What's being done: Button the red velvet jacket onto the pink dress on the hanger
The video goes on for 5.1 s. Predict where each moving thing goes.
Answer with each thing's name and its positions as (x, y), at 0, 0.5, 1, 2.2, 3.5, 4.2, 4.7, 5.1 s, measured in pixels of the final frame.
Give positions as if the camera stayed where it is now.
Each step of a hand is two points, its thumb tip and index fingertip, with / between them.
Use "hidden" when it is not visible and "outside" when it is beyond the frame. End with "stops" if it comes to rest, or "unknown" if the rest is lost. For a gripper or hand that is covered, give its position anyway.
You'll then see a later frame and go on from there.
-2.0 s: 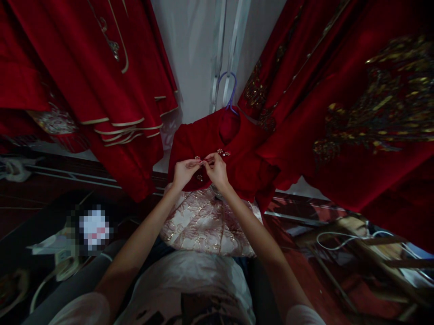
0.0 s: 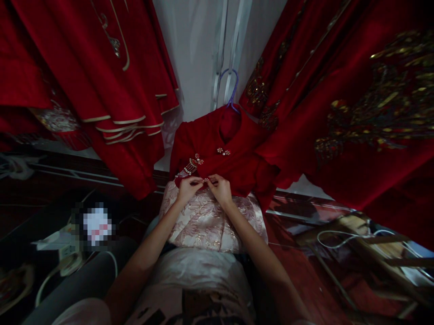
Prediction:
red velvet jacket: (220, 152) (220, 151) (220, 151) (222, 152) (227, 155) (227, 155) (225, 152) (225, 131)
left hand: (202, 183)/(203, 180) (201, 183)/(202, 181) (203, 183)/(202, 181) (200, 162)/(202, 160) (228, 154)/(227, 152) (225, 151)/(225, 149) (210, 148)/(210, 149) unknown
right hand: (207, 180)/(207, 179) (208, 180)/(207, 179) (216, 175)/(214, 175) (217, 189)/(215, 189) (229, 190)/(226, 187) (230, 179)/(227, 176) (222, 135)/(242, 134) (254, 130)/(263, 138)

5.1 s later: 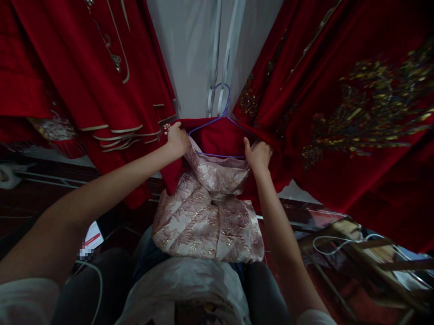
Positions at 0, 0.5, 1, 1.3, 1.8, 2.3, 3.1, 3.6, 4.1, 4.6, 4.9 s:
red velvet jacket: (218, 140) (211, 151) (181, 166) stops
right hand: (246, 138)/(255, 145) (265, 142)/(263, 143) (264, 143)/(262, 142) (276, 143)/(275, 143) (268, 165)/(264, 164) (290, 164)/(287, 164) (295, 164)/(292, 164) (272, 139)/(269, 140) (296, 153)/(294, 153) (261, 134)/(258, 135) (257, 135)/(256, 137)

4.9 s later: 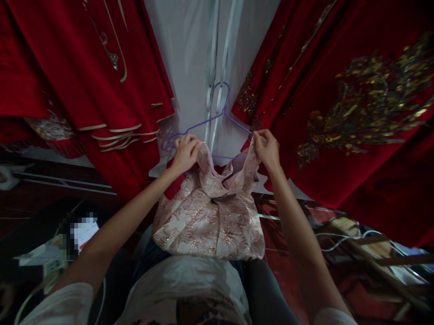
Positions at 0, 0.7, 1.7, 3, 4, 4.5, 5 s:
red velvet jacket: (174, 182) (174, 182) (174, 182) (199, 158) (198, 151) (212, 145) (215, 151)
pink brocade dress: (212, 206) (212, 205) (210, 204) (216, 206) (204, 224) stops
left hand: (200, 145)/(202, 147) (164, 144)/(167, 146) (185, 133)/(187, 135) (212, 123)/(211, 128) (202, 139)/(202, 139) (200, 139)/(201, 139) (204, 145)/(203, 143)
right hand: (255, 134)/(254, 136) (254, 133)/(257, 134) (253, 134)/(256, 136) (252, 137)/(255, 142) (218, 148)/(221, 139) (267, 129)/(267, 127) (251, 149)/(261, 153)

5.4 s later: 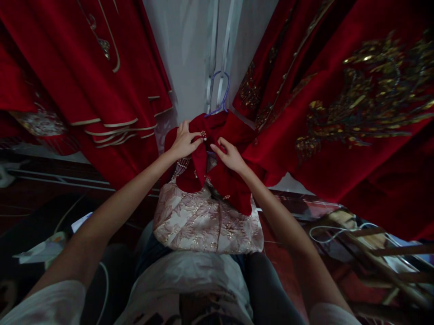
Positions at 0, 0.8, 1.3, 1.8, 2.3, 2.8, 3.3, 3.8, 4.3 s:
left hand: (202, 140)/(203, 137) (208, 160)/(205, 154) (208, 161)/(210, 157) (212, 159)/(214, 157) (214, 160)/(216, 160) (212, 157)/(216, 162) (209, 161)/(214, 168) (210, 168)/(209, 172) (195, 167)/(189, 162)
right hand: (211, 146)/(218, 150) (214, 161)/(217, 152) (215, 156)/(214, 151) (216, 156)/(214, 149) (217, 158)/(215, 149) (222, 170)/(226, 150) (225, 170)/(225, 165) (208, 184)/(213, 175) (213, 169)/(217, 163)

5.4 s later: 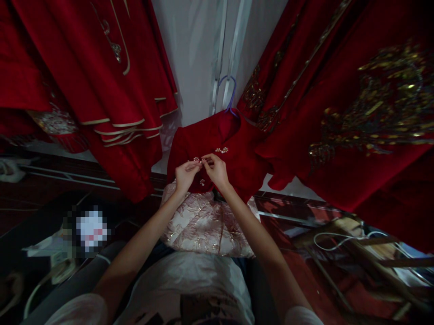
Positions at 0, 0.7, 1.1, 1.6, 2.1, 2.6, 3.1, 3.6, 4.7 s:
left hand: (200, 166)/(199, 162) (200, 190)/(204, 183) (201, 189)/(201, 186) (203, 190)/(201, 185) (202, 188)/(202, 184) (201, 190)/(202, 186) (203, 190)/(202, 185) (204, 189)/(202, 188) (219, 157)/(219, 149)
right hand: (204, 161)/(202, 159) (215, 182)/(215, 178) (210, 191)/(210, 188) (204, 186)/(205, 185) (206, 185)/(206, 183) (207, 185)/(205, 183) (216, 179)/(216, 177) (207, 188)/(208, 186) (229, 207)/(225, 203)

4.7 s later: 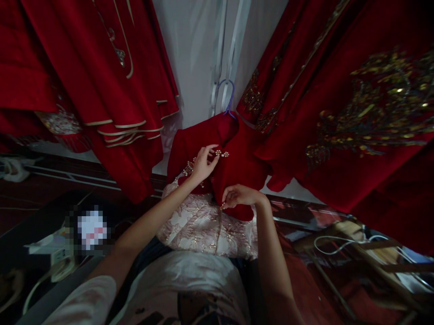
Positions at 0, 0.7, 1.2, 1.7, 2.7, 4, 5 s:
red velvet jacket: (220, 157) (220, 157) (218, 148) (219, 141) (179, 162) stops
pink brocade dress: (207, 224) (207, 224) (207, 224) (207, 224) (212, 205) stops
purple wire hanger: (228, 111) (228, 111) (228, 111) (228, 111) (228, 111) (223, 120) (227, 120)
left hand: (218, 158)/(218, 150) (225, 155)/(227, 156) unknown
right hand: (227, 207)/(223, 203) (230, 161)/(228, 158) (233, 138)/(248, 140) (251, 135)/(260, 145) (274, 155)/(273, 160) (289, 144)/(286, 145) (261, 131)/(258, 132)

